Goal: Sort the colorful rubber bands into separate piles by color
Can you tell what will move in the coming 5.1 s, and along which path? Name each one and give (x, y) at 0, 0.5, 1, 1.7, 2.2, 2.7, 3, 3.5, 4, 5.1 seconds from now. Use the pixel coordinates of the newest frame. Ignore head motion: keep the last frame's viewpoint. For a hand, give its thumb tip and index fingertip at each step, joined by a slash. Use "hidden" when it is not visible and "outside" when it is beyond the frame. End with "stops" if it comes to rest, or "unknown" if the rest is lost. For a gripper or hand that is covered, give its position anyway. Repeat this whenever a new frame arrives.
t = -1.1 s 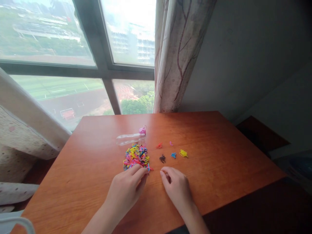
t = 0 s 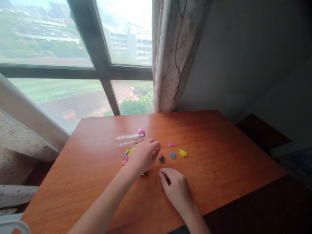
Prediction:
black rubber band: hidden (148, 175) (147, 175) (163, 160) (161, 162) hidden hidden hidden hidden hidden
light pink rubber band: hidden hidden (126, 179) (130, 178) (131, 179) (131, 180) (134, 182) (143, 171) (147, 176) (147, 176)
left hand: (158, 149)/(158, 150) (127, 177)/(128, 176) (124, 189)/(128, 187) (130, 187)/(132, 187) (129, 187)/(130, 185) (128, 187)/(130, 187) (128, 186)/(131, 185) (139, 174)/(142, 175) (142, 170)/(144, 172) (144, 166)/(146, 167)
right hand: (164, 174)/(159, 176) (155, 177)/(152, 178) (153, 176)/(150, 178) (166, 163)/(164, 164) (161, 171)/(159, 173) (161, 172)/(158, 177) (161, 173)/(158, 177) (160, 173)/(158, 177) (154, 177)/(152, 179) (155, 177)/(153, 181)

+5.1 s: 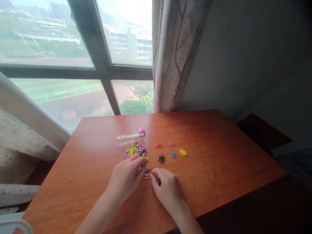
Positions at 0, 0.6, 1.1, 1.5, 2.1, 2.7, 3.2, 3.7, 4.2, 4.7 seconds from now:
light pink rubber band: (147, 176) (150, 171) (170, 144) stops
yellow rubber band: hidden hidden hidden hidden (143, 173) (143, 174) (142, 178) (184, 155) (183, 154) hidden
left hand: (145, 165)/(147, 167) (138, 180)/(142, 181) (138, 181)/(142, 182) (138, 181)/(142, 182) (135, 178)/(138, 177) (136, 179)/(139, 179) (134, 178)/(138, 176) (136, 181)/(140, 181) (137, 181)/(140, 182) (141, 180)/(142, 181)
right hand: (155, 176)/(153, 180) (157, 172)/(155, 176) (173, 144)/(173, 146) (173, 147)/(172, 148) (153, 176)/(150, 179) (149, 177)/(146, 181) (148, 179)/(145, 182) (187, 158)/(186, 159) (185, 158)/(185, 158) (161, 172)/(158, 175)

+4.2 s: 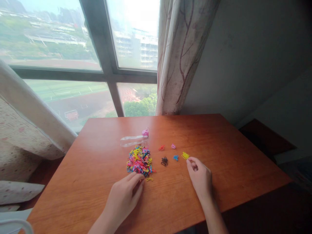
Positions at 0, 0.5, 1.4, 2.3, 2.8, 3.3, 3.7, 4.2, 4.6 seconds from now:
black rubber band: hidden hidden hidden hidden (142, 177) (155, 168) (169, 166) (169, 166) (167, 164)
left hand: (141, 182)/(144, 183) (145, 181)/(146, 183) (143, 177)/(144, 179) (142, 179)/(143, 180) (139, 180)/(141, 181) (152, 170)/(153, 172) (161, 160)/(162, 163) (142, 178)/(144, 181) (136, 185)/(140, 185)
right hand: (188, 161)/(187, 161) (164, 175)/(162, 177) (163, 175)/(162, 180) (164, 176)/(161, 180) (164, 175)/(161, 180) (164, 176)/(161, 180) (166, 176)/(162, 178) (175, 173)/(171, 174) (172, 170)/(168, 167)

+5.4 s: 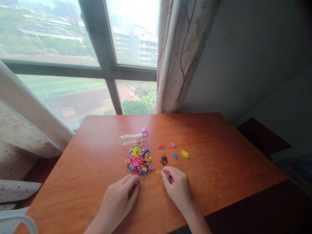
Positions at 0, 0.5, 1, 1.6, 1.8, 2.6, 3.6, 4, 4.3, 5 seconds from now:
yellow rubber band: (158, 172) (188, 156) (186, 155) hidden hidden hidden hidden hidden hidden hidden
blue rubber band: hidden hidden hidden (143, 175) (143, 175) (144, 174) (144, 173) (154, 168) (177, 157) (176, 160)
left hand: (136, 184)/(139, 184) (136, 184)/(139, 186) (136, 184)/(139, 186) (138, 181)/(139, 180) (142, 180)/(141, 181) (140, 178)/(141, 180) (140, 178)/(141, 178) (151, 169)/(151, 171) (173, 158)/(172, 159) (148, 166)/(150, 167)
right hand: (165, 173)/(163, 176) (191, 157)/(191, 158) (190, 157)/(189, 158) (161, 173)/(159, 176) (160, 175)/(157, 178) (160, 175)/(157, 180) (159, 176)/(157, 180) (160, 176)/(158, 181) (162, 178)/(159, 181) (159, 175)/(156, 178)

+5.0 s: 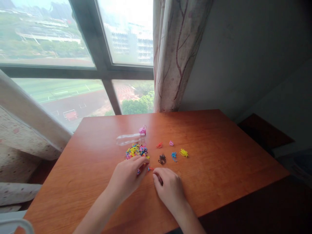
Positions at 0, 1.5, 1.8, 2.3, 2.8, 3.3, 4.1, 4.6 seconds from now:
red rubber band: (152, 169) (160, 146) (158, 147) (158, 146) hidden hidden hidden hidden
left hand: (145, 166)/(148, 167) (135, 183)/(139, 184) (135, 183)/(140, 184) (130, 178)/(133, 177) (133, 178)/(136, 176) (135, 176)/(139, 171) (136, 178)/(139, 176) (136, 180)/(140, 178)
right hand: (158, 175)/(155, 178) (164, 149)/(162, 151) (163, 149)/(161, 150) (158, 172)/(156, 176) (152, 173)/(149, 177) (152, 174)/(150, 178) (149, 173)/(148, 175) (149, 173)/(145, 175)

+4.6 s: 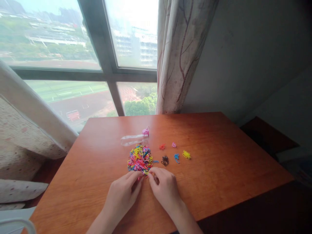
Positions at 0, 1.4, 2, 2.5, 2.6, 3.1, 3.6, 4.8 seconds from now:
red rubber band: hidden (149, 175) (147, 173) (162, 145) (163, 146) (163, 147) hidden hidden
yellow rubber band: (146, 173) (189, 156) hidden hidden hidden hidden hidden hidden
blue rubber band: hidden hidden hidden hidden hidden hidden (152, 169) (178, 159)
left hand: (140, 180)/(143, 178) (144, 179)/(144, 181) (144, 177)/(145, 178) (158, 146)/(157, 149) (159, 146)/(158, 148) (144, 161)/(145, 163) (132, 184)/(135, 183) (133, 185)/(137, 183)
right hand: (152, 174)/(149, 175) (170, 169)/(167, 171) (164, 173)/(161, 177) (164, 175)/(161, 177) (164, 175)/(161, 177) (162, 175)/(160, 178) (157, 172)/(154, 173) (181, 161)/(180, 163)

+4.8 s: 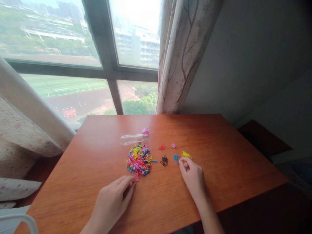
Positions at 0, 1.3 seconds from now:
right hand: (180, 161)/(179, 164) (150, 173)/(150, 173)

